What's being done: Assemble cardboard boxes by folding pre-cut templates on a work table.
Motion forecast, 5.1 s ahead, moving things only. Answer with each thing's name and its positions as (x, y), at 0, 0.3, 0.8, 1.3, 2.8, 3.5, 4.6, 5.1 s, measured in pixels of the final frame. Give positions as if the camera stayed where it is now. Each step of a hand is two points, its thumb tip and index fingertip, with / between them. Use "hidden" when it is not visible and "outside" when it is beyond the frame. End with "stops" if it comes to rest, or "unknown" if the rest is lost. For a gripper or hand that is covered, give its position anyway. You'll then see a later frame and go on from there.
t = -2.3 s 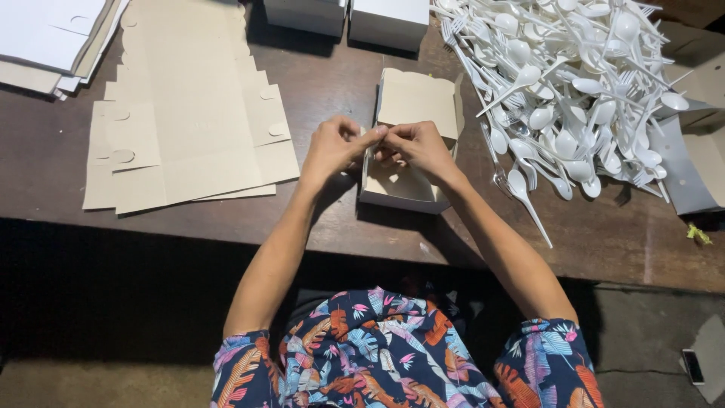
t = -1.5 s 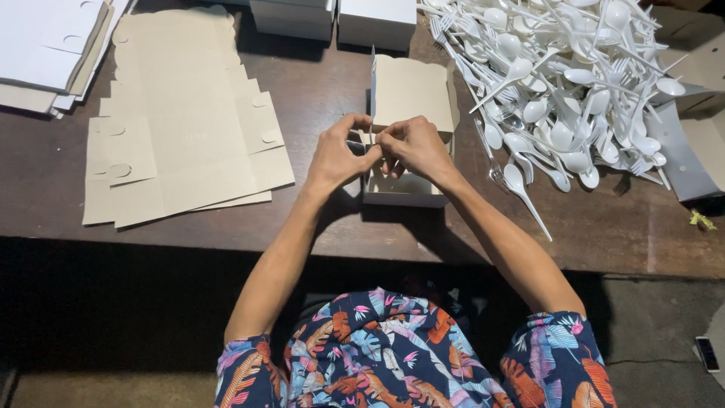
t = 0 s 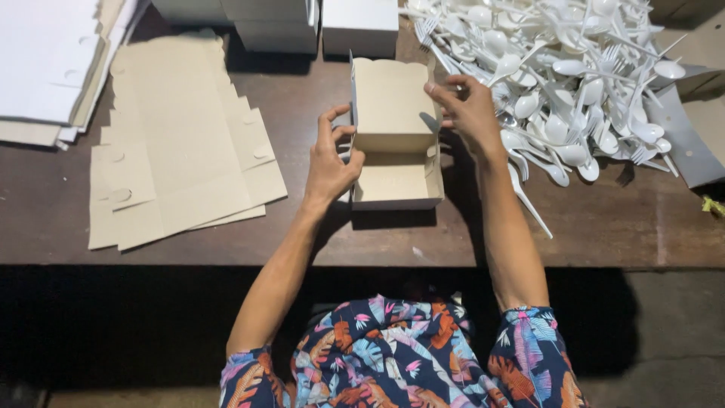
left hand: (355, 151)/(348, 109) (372, 129)/(329, 96) (472, 34)/(435, 44) (433, 36)/(429, 46) (443, 85)/(435, 81) (441, 81)/(437, 80) (442, 83)/(447, 73) (423, 68)/(427, 56)
right hand: (427, 85)/(444, 80) (442, 88)/(439, 75) (444, 92)/(445, 78) (437, 86)/(437, 78) (445, 78)/(441, 77) (450, 79)/(439, 84) (443, 73)/(441, 75) (443, 75)/(441, 75)

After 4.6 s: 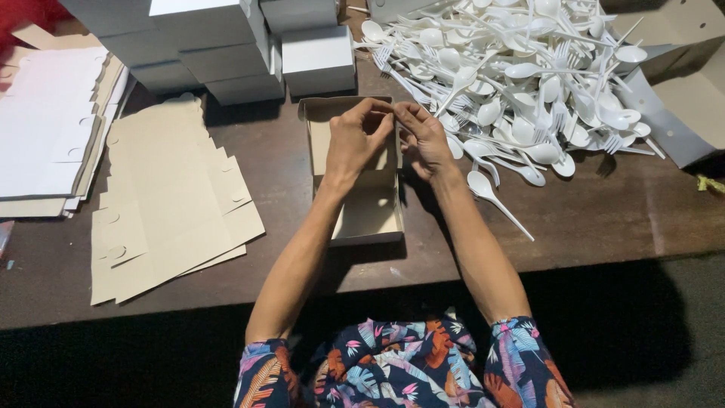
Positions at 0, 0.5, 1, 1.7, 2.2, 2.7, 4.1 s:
left hand: (394, 115)/(396, 107) (367, 107)/(370, 96) (313, 120)/(305, 123) (319, 120)/(310, 118) (316, 119)/(314, 115) stops
right hand: (394, 106)/(396, 107) (396, 107)/(398, 106) (396, 110)/(400, 109) (335, 104)/(323, 90) (307, 92)/(318, 91) (315, 102)/(318, 88) (321, 117)/(325, 100)

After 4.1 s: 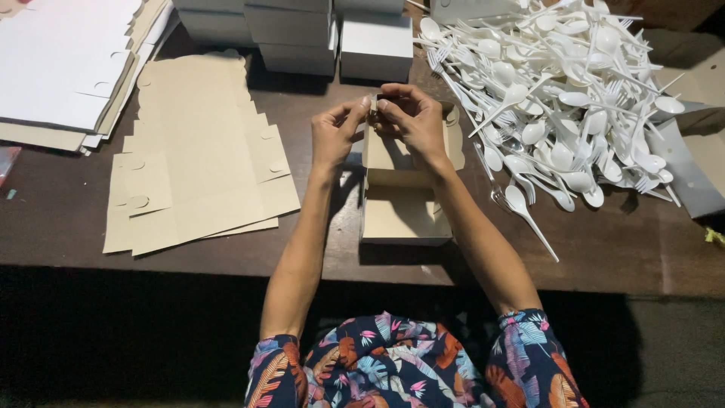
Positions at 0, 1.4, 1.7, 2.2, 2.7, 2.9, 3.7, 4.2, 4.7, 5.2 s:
white cardboard box with scalloped lid: (406, 177) (405, 162) (405, 165) (409, 158) (413, 166) (412, 177) (407, 181) (407, 180) (406, 179) (408, 164)
left hand: (372, 102)/(370, 102) (369, 96)/(365, 89) (369, 96)/(365, 95) (370, 99)/(367, 84) (370, 136)/(379, 108) (367, 159)/(376, 133) (356, 205)/(372, 183) (366, 215)/(369, 187) (382, 155)/(376, 133) (336, 111)/(378, 124)
right hand: (379, 103)/(385, 87) (453, 104)/(469, 84) (457, 104)/(458, 90) (469, 114)/(474, 86) (467, 147)/(473, 120) (462, 175)/(465, 147) (449, 219)/(444, 195) (443, 214)/(439, 195) (440, 168)/(448, 141) (459, 138)/(442, 119)

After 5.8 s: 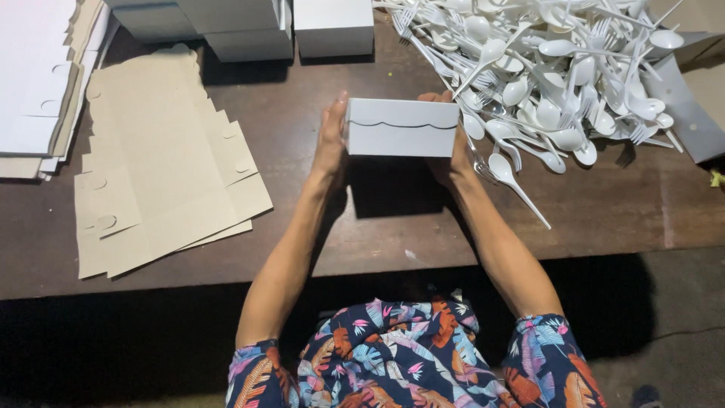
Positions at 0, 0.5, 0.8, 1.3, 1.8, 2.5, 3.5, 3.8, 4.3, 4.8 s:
white cardboard box with scalloped lid: (402, 127) (391, 113) (374, 108) (340, 27) (333, 3) (340, 1) (320, 21) stops
flat beige and white cardboard template: (170, 161) (170, 161) (170, 161) (170, 161) (170, 161) (170, 161) (158, 187) (159, 192) (194, 212) (377, 197)
left hand: (349, 97)/(358, 96) (326, 93)/(347, 99) (316, 95)/(322, 91) (336, 71)/(286, 25) (305, 56)/(292, 38) (302, 57)/(296, 51) (108, 230)/(60, 229) (84, 228)/(53, 231) (112, 255)/(94, 251) (316, 229)/(299, 221)
right hand: (450, 91)/(418, 100) (433, 102)/(434, 94) (433, 105)/(420, 86) (381, 39)/(394, 22) (377, 26)/(388, 20) (387, 44)/(391, 31) (217, 187)/(235, 170) (220, 181)/(235, 173) (270, 199)/(276, 171) (447, 210)/(450, 167)

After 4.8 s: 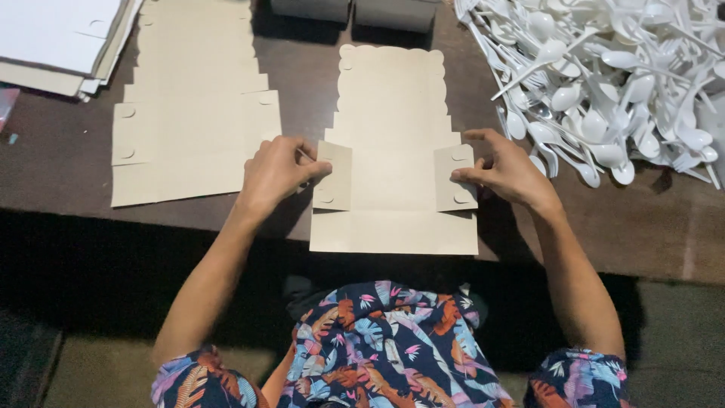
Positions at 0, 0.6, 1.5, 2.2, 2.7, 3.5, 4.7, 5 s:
flat beige and white cardboard template: (393, 153) (439, 137) (437, 121) (441, 117) (435, 116) (448, 119) (439, 114) (439, 116)
left hand: (331, 170)/(316, 161) (424, 162)/(413, 120) (407, 219)/(399, 206) (409, 186)/(415, 142) (401, 194)/(403, 140) (351, 188)/(354, 118) (382, 237)/(385, 179) (416, 228)/(419, 175)
right hand: (457, 176)/(469, 137) (417, 146)/(420, 113) (422, 142)/(418, 120) (440, 147)/(435, 126) (444, 191)/(445, 155) (446, 194)/(451, 155) (438, 232)/(446, 186) (445, 235)/(457, 189)

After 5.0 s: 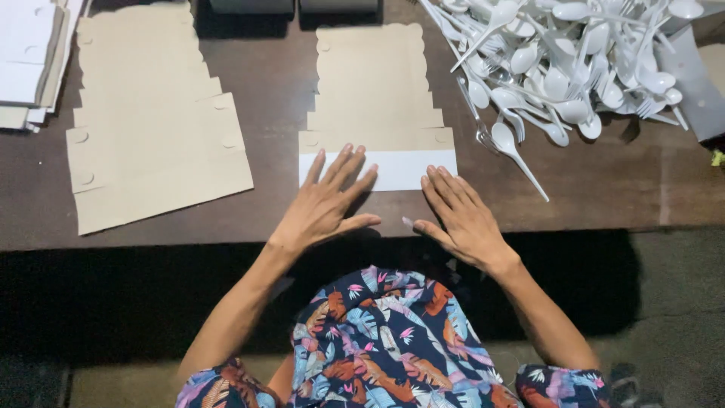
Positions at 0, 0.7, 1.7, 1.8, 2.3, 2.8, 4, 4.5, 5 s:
left hand: (381, 224)/(379, 169) (339, 192)/(336, 144) (336, 121)/(328, 100) (347, 150)/(348, 119) (355, 154)/(346, 123) (414, 206)/(416, 161) (322, 197)/(333, 172) (335, 161)/(320, 81) (335, 153)/(323, 79)
right hand: (414, 225)/(420, 177) (428, 188)/(431, 141) (439, 98)/(451, 68) (429, 112)/(439, 83) (367, 202)/(362, 160) (418, 191)/(410, 155) (401, 205)/(393, 170) (429, 176)/(429, 152) (433, 104)/(436, 78)

